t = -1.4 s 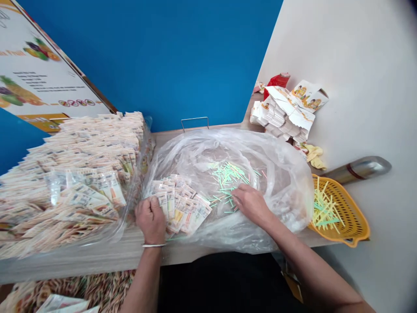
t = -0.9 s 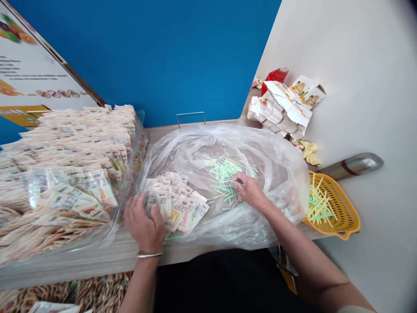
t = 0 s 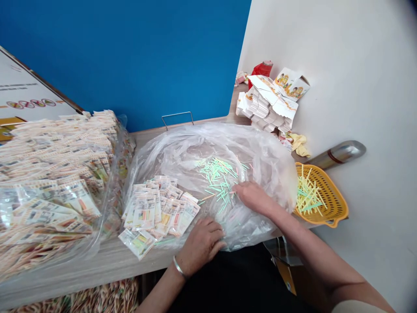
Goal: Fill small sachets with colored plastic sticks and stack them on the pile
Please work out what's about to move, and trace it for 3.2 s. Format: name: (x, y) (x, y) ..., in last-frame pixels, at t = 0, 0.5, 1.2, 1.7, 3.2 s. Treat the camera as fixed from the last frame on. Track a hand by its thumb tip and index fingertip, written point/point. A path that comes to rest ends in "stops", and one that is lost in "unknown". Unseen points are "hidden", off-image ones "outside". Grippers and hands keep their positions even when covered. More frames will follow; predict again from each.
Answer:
bunch of colored plastic sticks: (233, 191) (239, 175) (240, 172) (234, 156) (246, 156)
left hand: (227, 245)/(226, 239) (226, 246)/(225, 240) (228, 244)/(227, 236) (223, 166)/(226, 167) (216, 167)/(220, 168)
right hand: (238, 191)/(233, 192) (241, 179)/(238, 182) (241, 169)/(240, 171) (232, 159)/(235, 161) (244, 152)/(244, 156)

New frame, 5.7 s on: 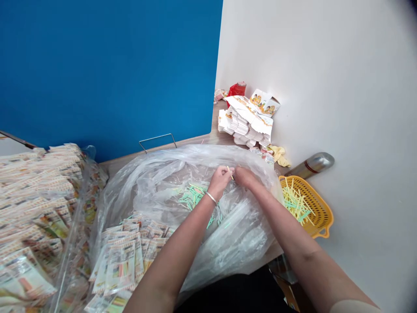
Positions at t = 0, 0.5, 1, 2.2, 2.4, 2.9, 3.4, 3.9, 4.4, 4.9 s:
bunch of colored plastic sticks: (232, 175) (237, 172) (241, 167) (203, 212) (206, 220) (208, 200) (206, 177) (210, 187) (203, 190) (208, 188)
left hand: (232, 172)/(228, 173) (228, 174)/(227, 178) (226, 173)/(224, 175) (194, 216)/(204, 212) (215, 229)/(215, 217) (208, 227)/(211, 221) (172, 205)/(171, 199) (168, 193)/(170, 191) (187, 204)/(187, 206) (175, 190)/(175, 193)
right hand: (234, 177)/(235, 177) (237, 173)/(238, 174) (238, 161)/(239, 169) (199, 203)/(201, 219) (204, 201)/(196, 217) (198, 196)/(192, 204) (202, 182)/(204, 185) (208, 191)/(208, 190) (203, 193)/(204, 193) unknown

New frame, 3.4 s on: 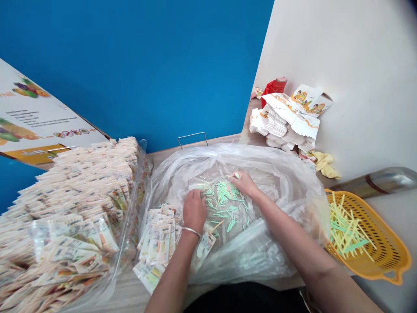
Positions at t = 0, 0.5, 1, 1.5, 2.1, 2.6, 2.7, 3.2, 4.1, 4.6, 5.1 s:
bunch of colored plastic sticks: (236, 176) (239, 186) (232, 188) (237, 187) (245, 186) (255, 186) (249, 188) (238, 203) (234, 222) (239, 222) (258, 211)
left hand: (203, 197)/(202, 192) (199, 185)/(201, 184) (216, 199)/(216, 200) (206, 183)/(205, 186) (206, 184)/(205, 184) (218, 192)/(220, 196) (220, 196)/(222, 200) (228, 204)/(227, 200) (210, 212)/(230, 209) (223, 218)/(231, 215) (211, 247)/(209, 236)
right hand: (232, 179)/(233, 183) (237, 190)/(237, 188) (232, 191)/(233, 191) unknown

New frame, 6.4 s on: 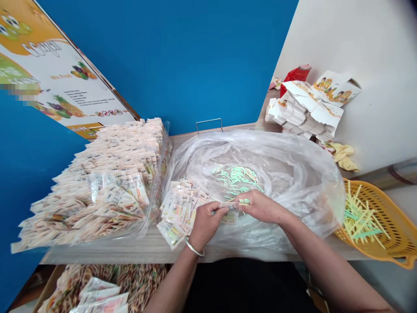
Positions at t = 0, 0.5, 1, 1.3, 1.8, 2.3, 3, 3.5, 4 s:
small clear printed sachet: (229, 213) (229, 211) (226, 208) (167, 207) (163, 224) (171, 230) stops
bunch of colored plastic sticks: (244, 202) (235, 198) hidden hidden hidden hidden hidden hidden hidden
bunch of colored plastic sticks: hidden hidden hidden hidden (261, 171) (240, 201) (258, 178) (268, 179) (257, 178)
left hand: (229, 208)/(226, 215) (234, 209)/(230, 213) (217, 202)/(222, 207) (171, 196)/(172, 193) (177, 190)/(173, 184) (210, 210)/(211, 202) (230, 197)/(231, 200) (235, 228)/(239, 228) (229, 210)/(227, 214)
right hand: (236, 202)/(238, 210) (238, 178)/(222, 190) (232, 194)/(224, 193) (252, 175)/(252, 177) (261, 172)/(259, 174) (241, 200)/(242, 198) (261, 181)/(259, 181) (266, 180)/(268, 182) (253, 181)/(254, 185)

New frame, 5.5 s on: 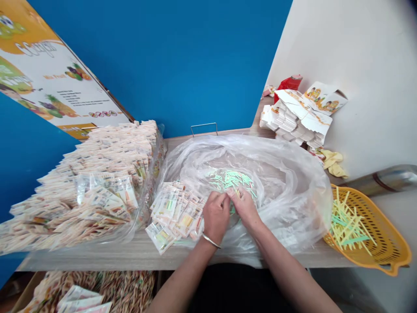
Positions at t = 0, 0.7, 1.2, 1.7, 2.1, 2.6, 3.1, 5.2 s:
bunch of colored plastic sticks: (236, 193) (230, 205) (232, 207) (252, 193) (209, 205) (212, 195) (233, 199) (204, 167)
left hand: (228, 196)/(232, 199) (216, 196)/(230, 195) (208, 202)/(225, 198) (224, 208)/(219, 198) (205, 226)/(207, 218) (198, 227)/(202, 220) (196, 227)/(201, 219) (185, 191)/(186, 186)
right hand: (231, 189)/(234, 199) (219, 204)/(225, 205) (237, 191)/(223, 201) (244, 188)/(233, 184) (205, 202)/(206, 208) (212, 196)/(214, 195) (230, 201)/(231, 195) (207, 167)/(207, 167)

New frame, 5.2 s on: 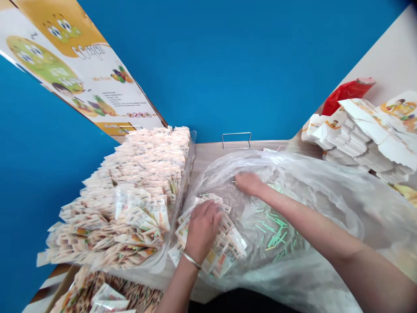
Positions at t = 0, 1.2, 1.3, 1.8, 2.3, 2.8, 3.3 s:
bunch of colored plastic sticks: (235, 182) (255, 195) (255, 197) (228, 193) (244, 199) (264, 207) (308, 311)
left hand: (218, 213)/(218, 205) (247, 196)/(248, 194) (256, 205)/(259, 203) (198, 259)/(188, 241) (206, 258)/(191, 236) (202, 263)/(184, 248) (205, 269)/(195, 252)
right hand: (239, 182)/(237, 182) (252, 187)/(252, 197) (258, 189)/(255, 200) (224, 195)/(222, 197) (215, 215)/(214, 204) (267, 204)/(260, 205) outside/(300, 292)

